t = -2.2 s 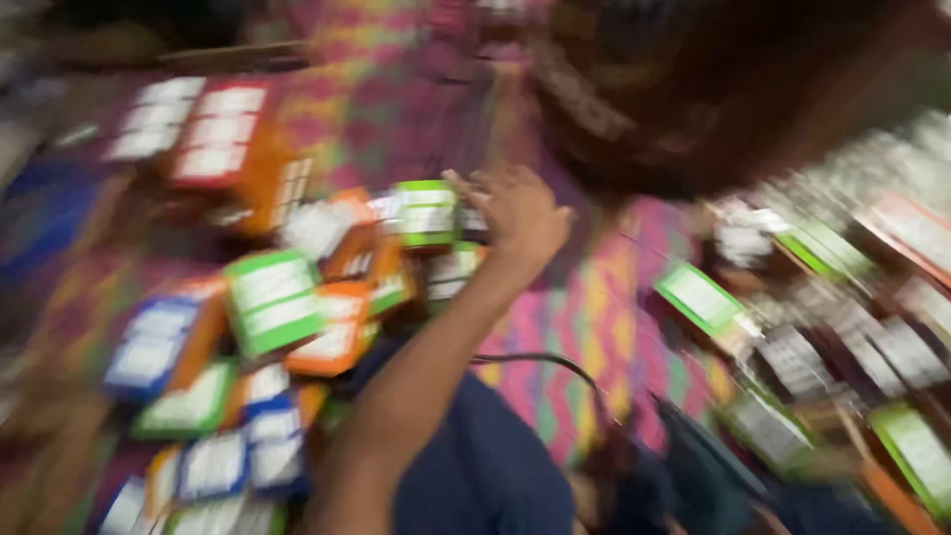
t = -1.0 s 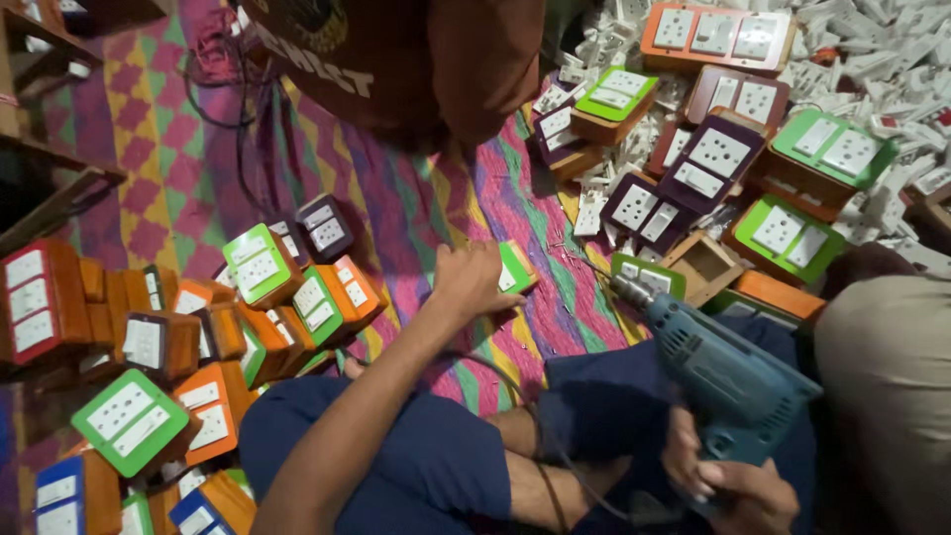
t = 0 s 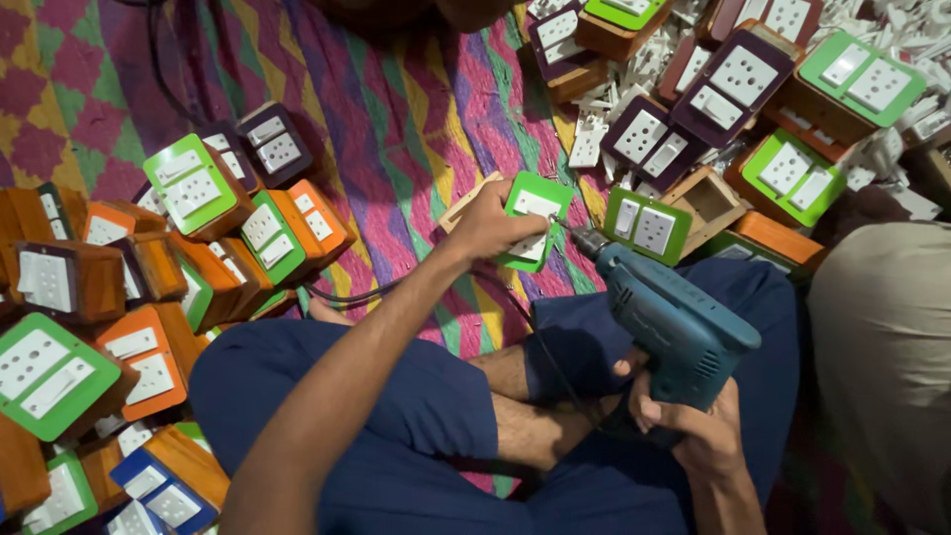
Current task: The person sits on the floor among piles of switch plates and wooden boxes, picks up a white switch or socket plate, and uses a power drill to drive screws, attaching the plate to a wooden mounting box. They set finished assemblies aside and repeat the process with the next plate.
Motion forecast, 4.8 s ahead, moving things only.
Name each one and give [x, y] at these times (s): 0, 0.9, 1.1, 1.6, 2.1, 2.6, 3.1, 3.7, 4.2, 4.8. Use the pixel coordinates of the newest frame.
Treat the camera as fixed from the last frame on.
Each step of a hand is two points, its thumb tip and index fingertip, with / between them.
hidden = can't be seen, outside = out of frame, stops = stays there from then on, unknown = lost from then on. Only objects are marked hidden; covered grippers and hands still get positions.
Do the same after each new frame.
teal power drill: [678, 324] [697, 320] [702, 316] [681, 326] [680, 324] [679, 320] [673, 322] [670, 316] [674, 313] [686, 318]
green switch plate: [532, 221] [539, 224] [543, 223] [543, 224] [546, 226] [544, 228] [558, 245] [559, 246] [559, 240] [562, 251]
left hand: [544, 222]/[549, 207] [547, 225]/[561, 175] [551, 223]/[564, 175] [550, 232]/[561, 194] [551, 238]/[563, 205] [550, 240]/[560, 206] [552, 252]/[545, 218] [555, 256]/[549, 229] [553, 256]/[548, 226] [541, 271]/[565, 223]
right hand: [655, 407]/[641, 340] [674, 391]/[653, 353] [695, 388]/[666, 328] [668, 382]/[650, 344] [663, 376]/[650, 362] [661, 374]/[647, 346] [650, 376]/[646, 358] [646, 368]/[644, 359] [651, 361]/[646, 354] [662, 376]/[655, 343]

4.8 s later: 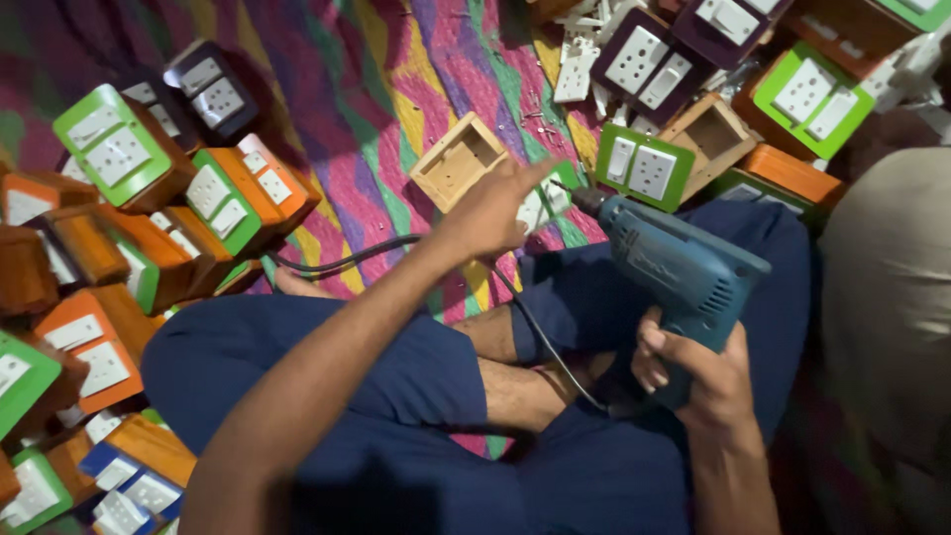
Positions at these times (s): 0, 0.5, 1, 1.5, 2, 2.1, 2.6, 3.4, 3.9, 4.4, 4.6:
teal power drill: [684, 270] [660, 297] [640, 299] [637, 295] [665, 316] [658, 318] [652, 304] [646, 303] [646, 294] [659, 294] [651, 290]
green switch plate: [547, 199] [553, 214] [546, 207] [546, 200] [538, 205] [535, 200] [537, 193] [542, 191] [540, 185] [465, 140] [467, 141]
wooden mounting box: [459, 162] [459, 162] [459, 162] [459, 162] [459, 162] [459, 162] [459, 162] [459, 162] [459, 162] [459, 162] [444, 208]
left hand: [525, 223]/[550, 167] [527, 226]/[527, 202] [516, 223]/[512, 214] [518, 218]/[509, 200] [528, 229]/[526, 188] [524, 223]/[523, 187] [538, 207]/[531, 183] [545, 198]/[529, 189] [553, 202]/[527, 187] [473, 158]/[433, 107] [453, 196]/[447, 136]
right hand: [656, 336]/[649, 299] [640, 367]/[634, 346] [613, 360]/[619, 356] [610, 354]/[616, 353] [638, 377]/[638, 358] [634, 380]/[636, 367] [624, 364]/[630, 358] [620, 359]/[623, 352] [630, 364]/[619, 326] [643, 361]/[625, 305] [637, 348]/[623, 296]

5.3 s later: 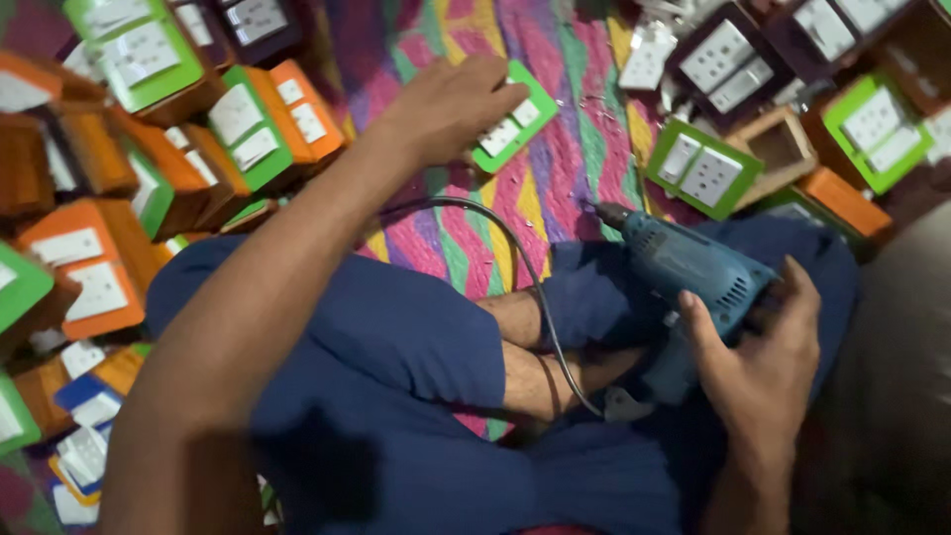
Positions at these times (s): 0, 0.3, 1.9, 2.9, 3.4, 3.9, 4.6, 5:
teal power drill: [695, 279] [696, 273] [691, 275] hidden hidden [658, 259] [714, 278] [716, 278]
green switch plate: [513, 119] [507, 123] [548, 103] outside outside outside hidden hidden
wooden mounting box: [481, 169] [482, 173] hidden outside [27, 382] hidden hidden hidden
lime green switch plate: [701, 169] [701, 169] [701, 169] [701, 169] [701, 169] [701, 169] [727, 178] [749, 169]
left hand: [488, 137]/[524, 89] [472, 156]/[514, 85] [549, 146]/[545, 89] outside [21, 340]/outside [152, 278]/outside [716, 183]/[736, 146] [770, 133]/[745, 113]
right hand: [688, 298]/[790, 260] [687, 298]/[775, 263] [682, 297]/[769, 256] unknown

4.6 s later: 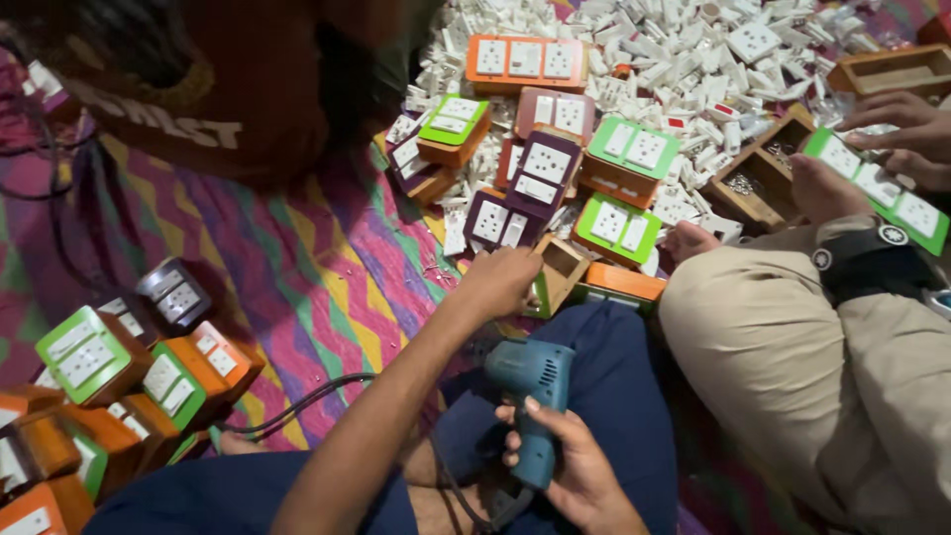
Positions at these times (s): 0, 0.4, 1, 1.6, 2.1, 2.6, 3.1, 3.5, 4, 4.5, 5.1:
teal power drill: [530, 379] [529, 379] [528, 379] [536, 383] [534, 386] [522, 371] [504, 395] [537, 377] [515, 385] [510, 384] [520, 380]
lime green switch plate: [538, 294] [546, 284] [551, 279] [557, 284] [564, 288] [404, 304] [388, 297] [416, 327] [419, 317] [444, 330] [444, 328]
wooden mounting box: [560, 269] [560, 269] [560, 269] [560, 269] [548, 265] [421, 311] [379, 323] [382, 281] [358, 286] stops
left hand: [530, 301]/[530, 271] [542, 257]/[523, 250] [564, 275]/[532, 239] [562, 297]/[534, 262] [571, 292]/[541, 266] [411, 289]/[392, 276] [382, 277]/[362, 272] [410, 304]/[401, 295] [411, 315]/[409, 289] [430, 332]/[433, 312] [430, 330]/[434, 307]
right hand: [535, 403]/[510, 399] [531, 407]/[510, 402] [520, 411]/[505, 404] [518, 411]/[503, 401] [513, 419]/[501, 397] [531, 375]/[490, 388] [506, 445]/[482, 407] [538, 442]/[509, 389] [517, 452]/[493, 390] [512, 449]/[487, 395] [522, 438]/[495, 391]

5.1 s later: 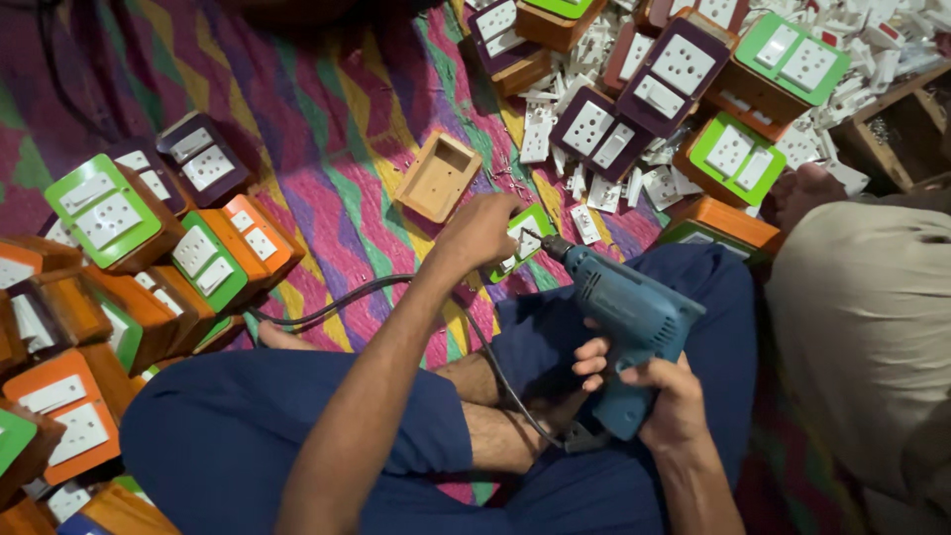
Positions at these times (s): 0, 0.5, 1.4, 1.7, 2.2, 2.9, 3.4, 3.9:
teal power drill: [635, 312] [617, 312] [609, 311] [620, 304] [614, 299] stops
lime green switch plate: [520, 241] [525, 234] [530, 235] [536, 217] stops
right hand: [635, 375]/[595, 319] [613, 378]/[596, 329] [609, 360]/[606, 325] [604, 351]/[595, 327] [600, 342]/[589, 313] [603, 335]/[586, 309] [597, 334]/[583, 310] [593, 330]/[583, 306]

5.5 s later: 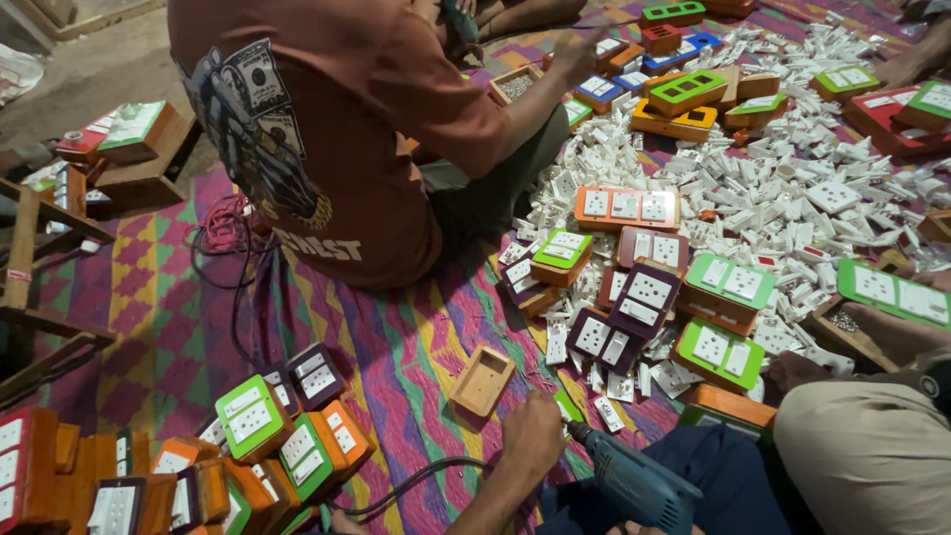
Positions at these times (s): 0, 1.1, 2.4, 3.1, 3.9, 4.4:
lime green switch plate: [568, 410] [566, 414] [561, 426] stops

